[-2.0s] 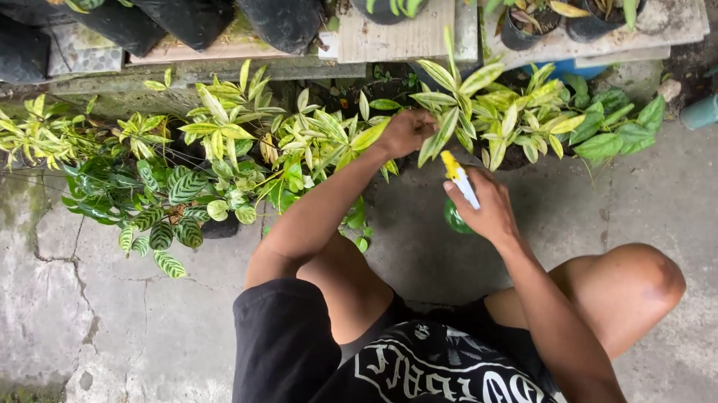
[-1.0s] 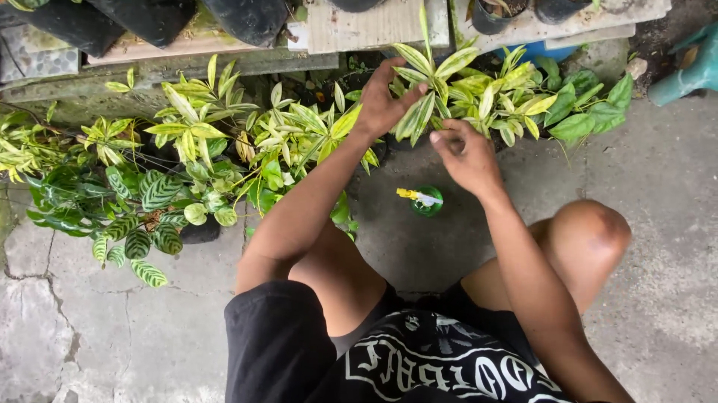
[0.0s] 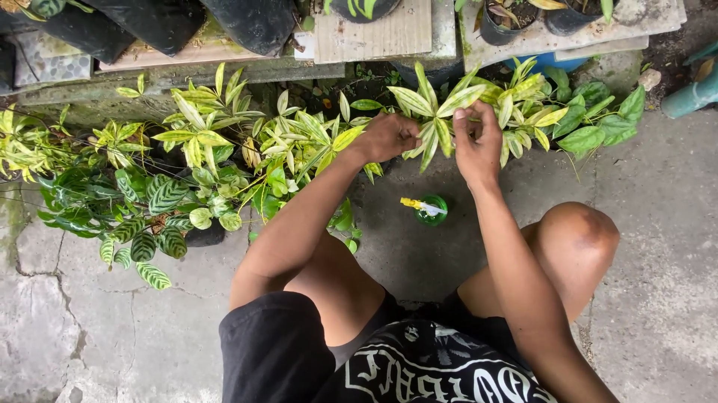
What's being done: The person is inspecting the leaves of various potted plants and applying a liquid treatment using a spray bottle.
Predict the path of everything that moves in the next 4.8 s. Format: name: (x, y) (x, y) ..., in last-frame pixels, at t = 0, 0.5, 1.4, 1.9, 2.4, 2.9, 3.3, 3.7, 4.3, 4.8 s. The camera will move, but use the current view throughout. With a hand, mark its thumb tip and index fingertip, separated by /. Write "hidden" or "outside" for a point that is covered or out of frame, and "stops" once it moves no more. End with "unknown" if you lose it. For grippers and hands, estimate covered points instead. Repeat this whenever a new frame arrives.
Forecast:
left hand: (419, 142)/(420, 139) (414, 118)/(413, 102) (427, 97)/(427, 127) (416, 99)/(420, 72) (432, 127)/(448, 110) (413, 85)/(416, 63) (428, 111)/(426, 119) (418, 112)/(418, 107) (421, 103)/(416, 106) (426, 129)/(424, 126)
right hand: (463, 114)/(468, 103) (457, 118)/(456, 116) (450, 119)/(464, 108) (440, 121)/(447, 119) (439, 125)/(443, 115) (451, 116)/(464, 108) (444, 124)/(446, 121) (448, 125)/(445, 122) (445, 129)/(446, 122) (461, 111)/(451, 114)

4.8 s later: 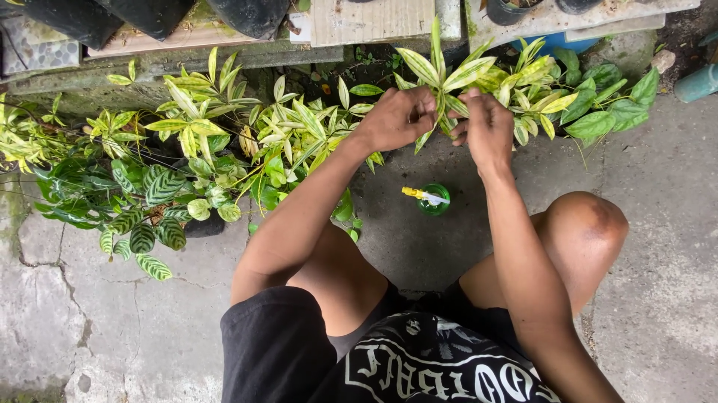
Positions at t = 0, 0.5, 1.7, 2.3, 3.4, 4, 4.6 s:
left hand: (431, 117)/(430, 115) (431, 128)/(429, 126) (426, 103)/(425, 102) (427, 128)/(428, 127) (434, 104)/(434, 104) (435, 113)/(437, 109) (436, 114)/(439, 109)
right hand: (468, 99)/(458, 101) (450, 111)/(443, 121) (444, 125)/(440, 124) (466, 97)/(473, 89) (455, 101)/(459, 116) (477, 88)/(476, 93) (458, 97)/(459, 102)

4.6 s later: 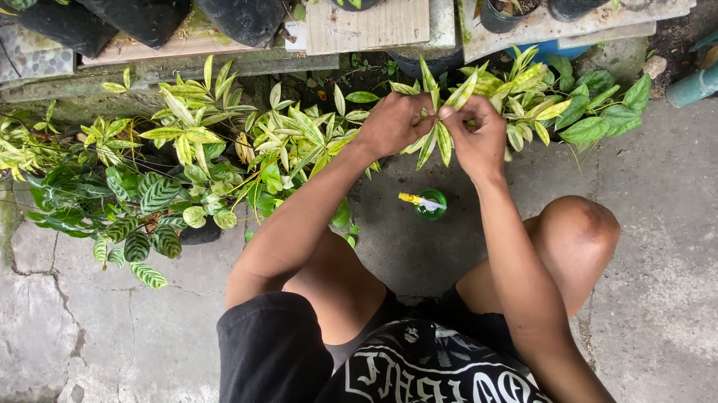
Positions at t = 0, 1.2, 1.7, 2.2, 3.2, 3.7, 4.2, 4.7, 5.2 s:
left hand: (430, 122)/(433, 117) (405, 108)/(419, 103) (420, 118)/(419, 119) (416, 94)/(424, 95) (397, 56)/(404, 83) (385, 92)/(398, 87) (427, 124)/(425, 103) (434, 103)/(434, 102) (394, 59)/(409, 81)
right hand: (452, 105)/(453, 110) (430, 115)/(430, 101) (431, 120)/(431, 115) (427, 120)/(425, 120) (429, 123)/(428, 124) (438, 124)/(436, 115) (433, 120)/(434, 111) (432, 126)/(426, 115) (434, 123)/(428, 118)

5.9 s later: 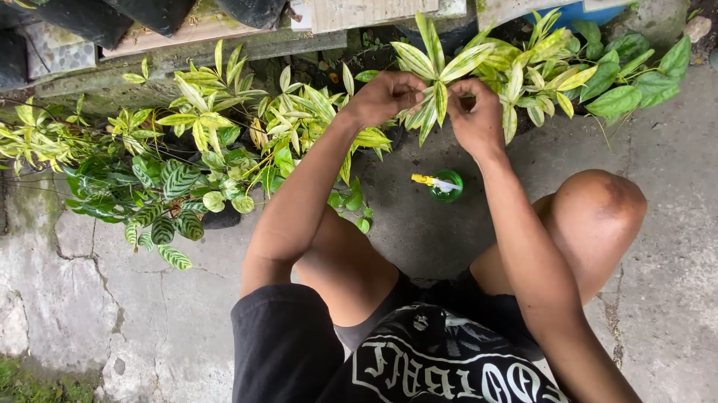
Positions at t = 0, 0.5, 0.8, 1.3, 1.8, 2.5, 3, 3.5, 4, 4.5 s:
left hand: (422, 102)/(426, 99) (432, 95)/(412, 103) (429, 93)/(419, 107) (425, 100)/(434, 93) (431, 86)/(401, 103) (426, 97)/(429, 98) (413, 66)/(410, 93) (436, 97)/(429, 106) (438, 78)/(419, 96) (421, 87)/(423, 85)
right hand: (448, 99)/(448, 95) (440, 108)/(440, 105) (441, 104)/(437, 92) (451, 98)/(443, 87) (457, 97)/(449, 85) (445, 95)/(445, 102) (439, 111)/(436, 94) (432, 108)/(432, 121) (426, 126)/(428, 127) (450, 109)/(470, 95)

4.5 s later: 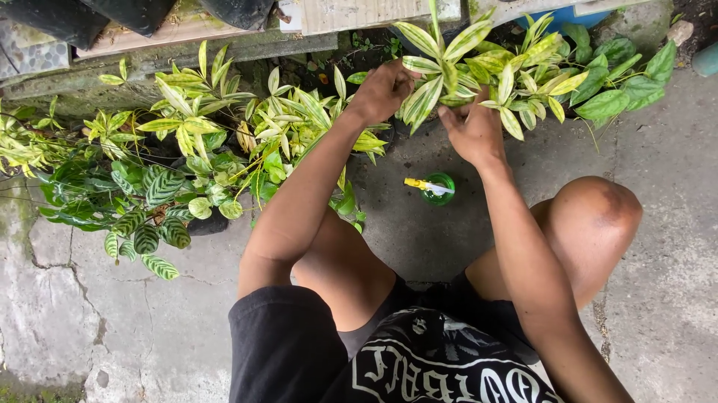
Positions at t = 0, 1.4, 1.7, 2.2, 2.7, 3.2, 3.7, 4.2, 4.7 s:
green spray bottle with white and yellow nozzle: (435, 188) (435, 187) (466, 177) (588, 169) (515, 195) (476, 215) (490, 219) (493, 220) (489, 225)
left hand: (414, 90)/(416, 88) (398, 35)/(386, 55) (481, 109)/(463, 119) (493, 147)/(494, 152) (479, 142)/(485, 136) (468, 127)/(473, 126) (474, 127)/(477, 125) stops
right hand: (443, 112)/(463, 97) (422, 186)/(424, 171) (470, 172)/(465, 158) (518, 192)/(641, 164) (491, 211)/(542, 164) (464, 225)/(482, 195) (477, 225)/(494, 192) (480, 235)/(501, 181) (478, 237)/(496, 198)

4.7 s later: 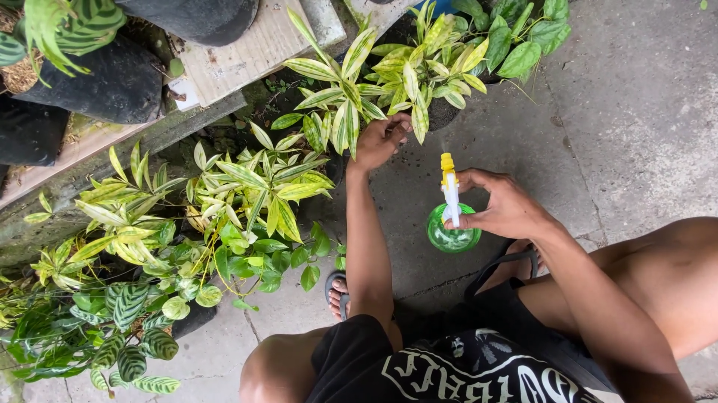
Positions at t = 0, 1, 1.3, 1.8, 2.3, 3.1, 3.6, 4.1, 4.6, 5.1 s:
green spray bottle with white and yellow nozzle: (452, 215) (424, 166) (432, 170) stops
left hand: (406, 125)/(409, 121) (394, 108)/(398, 106) (392, 104)/(399, 104) (449, 87)/(446, 73) (444, 65)/(448, 78) (458, 53)/(454, 53) (386, 98)/(409, 107) (416, 107)/(414, 107) (450, 119)/(452, 121) (428, 110)/(416, 106)
right hand: (448, 230)/(450, 185) (421, 179)/(441, 145) (438, 181)/(458, 149) (456, 92)/(454, 91) (457, 97)/(455, 103) (473, 94)/(466, 100) (475, 91)/(465, 93) (425, 121)/(428, 111) (447, 81)/(442, 72) (436, 96)/(436, 101)

